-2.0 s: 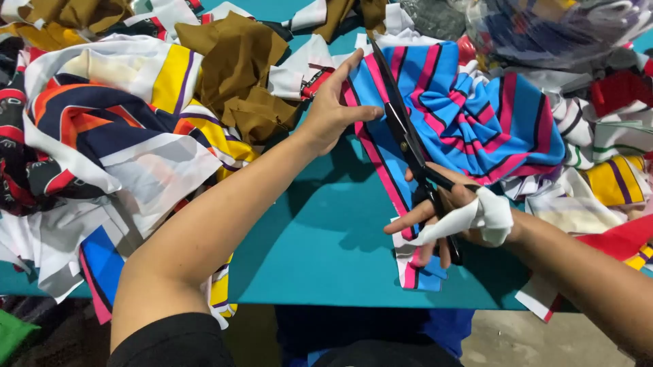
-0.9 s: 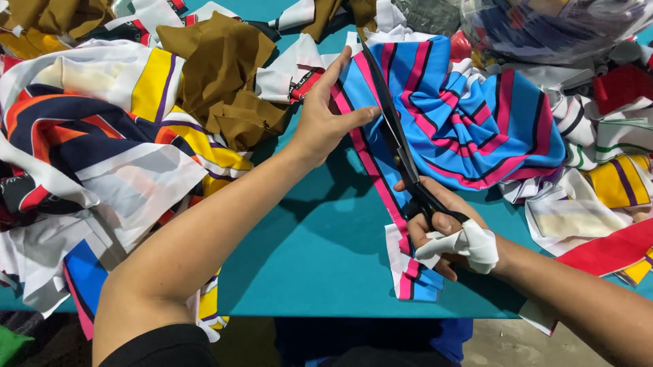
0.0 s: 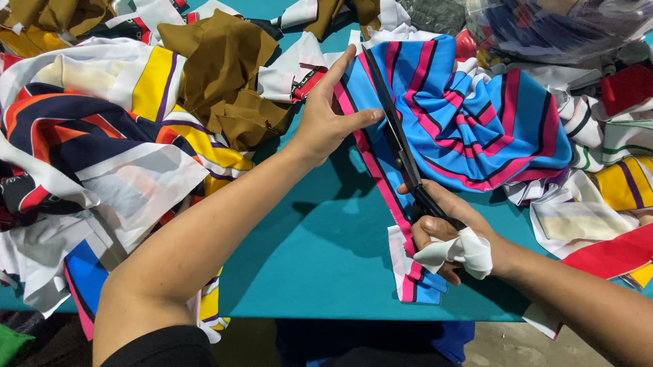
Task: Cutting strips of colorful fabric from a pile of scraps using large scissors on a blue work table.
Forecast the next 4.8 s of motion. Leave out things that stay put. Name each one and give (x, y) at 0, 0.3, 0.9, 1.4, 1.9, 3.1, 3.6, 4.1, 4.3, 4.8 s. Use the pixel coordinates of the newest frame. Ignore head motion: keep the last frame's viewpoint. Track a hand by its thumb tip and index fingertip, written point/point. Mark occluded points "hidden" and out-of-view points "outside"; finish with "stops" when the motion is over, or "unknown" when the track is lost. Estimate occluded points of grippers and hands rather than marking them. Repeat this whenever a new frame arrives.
left hand: (377, 112)/(352, 48) (378, 114)/(353, 48) (376, 110)/(356, 40) (380, 113)/(355, 41) (381, 113)/(350, 38) (375, 98)/(355, 36) (362, 83)/(353, 36) (364, 85)/(356, 37) (368, 93)/(353, 34) (375, 105)/(358, 37)
right hand: (424, 222)/(395, 193) (420, 222)/(394, 192) (426, 231)/(398, 190) (423, 226)/(397, 192) (419, 227)/(395, 193) (421, 226)/(398, 189) (444, 231)/(396, 177) (429, 173)/(383, 245) (464, 232)/(397, 188) (464, 231)/(399, 189)

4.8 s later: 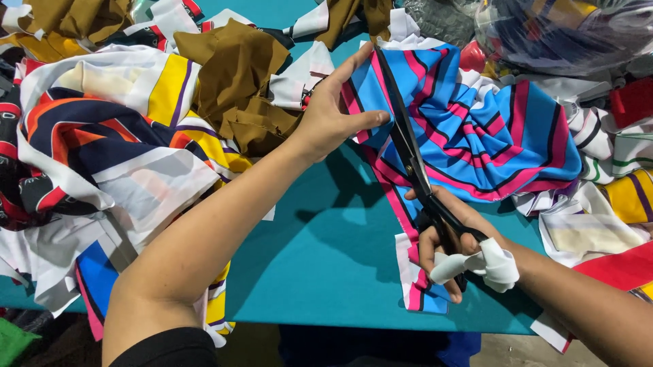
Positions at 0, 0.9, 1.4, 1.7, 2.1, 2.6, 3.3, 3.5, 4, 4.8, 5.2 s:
left hand: (385, 114)/(368, 48) (385, 118)/(363, 47) (379, 109)/(364, 44) (387, 115)/(364, 45) (385, 118)/(364, 45) (369, 91)/(363, 44) (387, 113)/(362, 43) (386, 116)/(362, 42) (388, 119)/(363, 45) (390, 124)/(364, 47) (390, 125)/(364, 46)
right hand: (473, 240)/(407, 197) (450, 245)/(401, 189) (453, 242)/(402, 186) (460, 240)/(405, 187) (449, 241)/(404, 182) (441, 244)/(408, 181) (456, 239)/(404, 186) (453, 240)/(403, 182) (454, 240)/(405, 184) (451, 244)/(403, 185) (436, 247)/(404, 186)

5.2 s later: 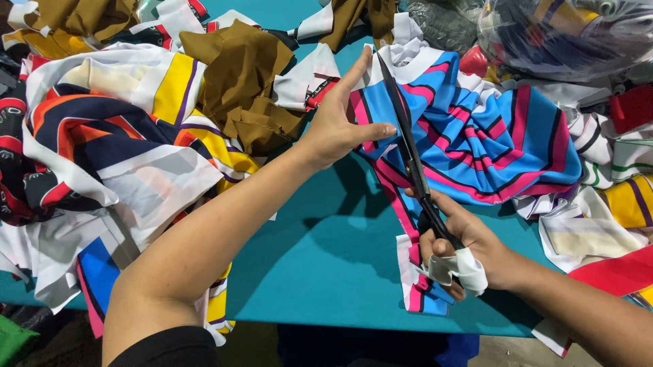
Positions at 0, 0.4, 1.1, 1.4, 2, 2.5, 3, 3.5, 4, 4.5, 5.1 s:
left hand: (394, 126)/(369, 49) (361, 68)/(355, 69) (368, 77)/(371, 83) (369, 86)/(372, 91) (375, 97)/(388, 97) (378, 97)/(391, 99) (379, 98)/(391, 93) (372, 100)/(390, 95) (374, 98)/(395, 97) (376, 98)/(394, 97) (385, 103)/(398, 104)
right hand: (439, 247)/(406, 187) (438, 248)/(407, 186) (447, 258)/(403, 189) (461, 260)/(402, 189) (466, 267)/(406, 193) (446, 257)/(408, 197) (440, 253)/(405, 200) (447, 251)/(409, 198) (436, 248)/(406, 200) (428, 250)/(405, 200) (435, 246)/(407, 200)

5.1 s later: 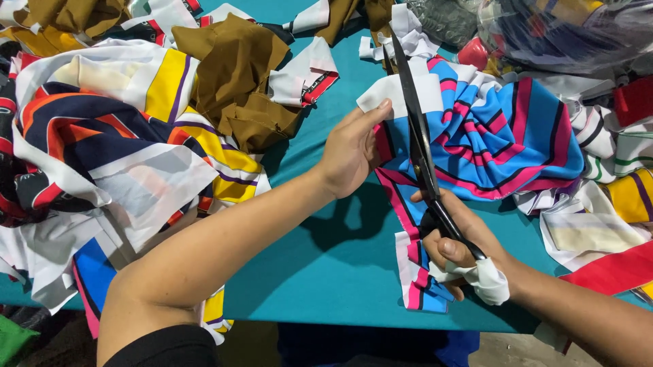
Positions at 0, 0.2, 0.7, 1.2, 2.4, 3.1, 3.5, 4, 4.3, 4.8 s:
large black scissors: (424, 166) (424, 165) (426, 164) (425, 164) (462, 125) stops
blue and pink striped fabric: (484, 127) (484, 127) (484, 128) (484, 127) (489, 108) stops
blue and pink fabric strip: (406, 204) (406, 204) (407, 204) (407, 204) (410, 209) (414, 219) (421, 234) (410, 214) (413, 218) (416, 221)
left hand: (384, 98)/(397, 99) (386, 102)/(398, 103) (388, 106)/(398, 108) (393, 108)/(402, 107) (397, 129)/(406, 113) (417, 167)/(409, 169) (394, 168)/(385, 175) (402, 147)/(409, 150) (403, 149)/(412, 153) (417, 169)/(430, 167)
right hand: (435, 244)/(406, 197) (438, 244)/(408, 197) (442, 244)/(410, 198) (433, 239)/(407, 197) (488, 183)/(494, 122) (414, 185)/(452, 91) (338, 193)/(351, 82) (435, 205)/(443, 120) (466, 189)/(494, 150) (441, 148)/(451, 180)

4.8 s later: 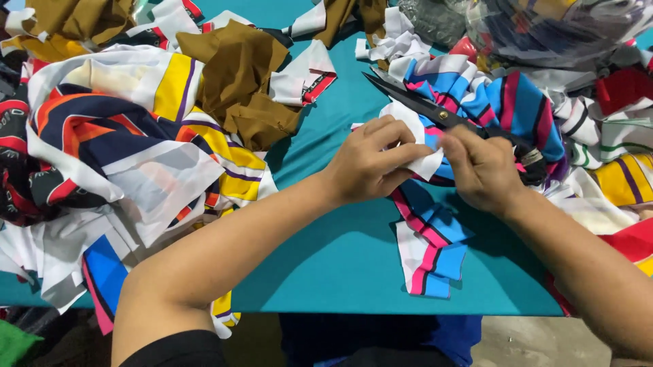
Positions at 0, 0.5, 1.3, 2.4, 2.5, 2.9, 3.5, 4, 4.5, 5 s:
blue and pink fabric strip: (418, 207) (424, 188) (439, 183) (453, 152) (456, 152) (446, 162) (465, 187) (437, 141) (419, 152) (422, 192)
left hand: (418, 159)/(431, 155) (386, 101)/(400, 92) (421, 169)/(441, 159) (257, 37)/(256, 31) outside (352, 113)/(363, 60) (488, 141)/(515, 135) (376, 24)/(356, 26) (332, 130)/(344, 100) (397, 191)/(413, 181)
right hand: (440, 138)/(450, 169) (415, 206)/(423, 210) (416, 188)/(424, 208) (454, 153)/(449, 142) (451, 158)/(442, 143) (445, 166)/(429, 139) (444, 173)/(440, 165) (446, 182)/(450, 195) (431, 182)/(446, 195) (426, 205)/(425, 175)

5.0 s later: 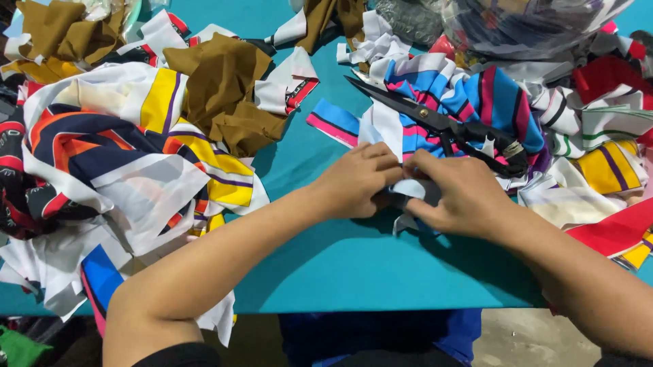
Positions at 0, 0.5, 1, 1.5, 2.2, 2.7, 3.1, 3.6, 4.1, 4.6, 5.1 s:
blue and pink fabric strip: (406, 190) (388, 177) (385, 176) (392, 137) (404, 170) (384, 159) (387, 177) (393, 175) (370, 164) (378, 181) (389, 178)
left hand: (383, 190)/(398, 179) (392, 203)/(424, 191) (370, 151)/(374, 153) (349, 124)/(368, 124) (397, 183)/(417, 136) (376, 167)/(375, 156) (375, 180)/(373, 177) (383, 163)/(387, 156) (364, 127)/(366, 135) (391, 147)/(397, 152) (400, 155)/(406, 159)
right hand: (410, 201)/(407, 172) (396, 243)/(426, 125) (397, 197)/(398, 151) (436, 140)/(420, 136) (406, 159)/(402, 167) (412, 159)/(408, 156) (407, 168)/(401, 165) (410, 184)/(395, 171) (404, 188)/(390, 185) (396, 185)/(377, 168) (406, 172)/(407, 131)

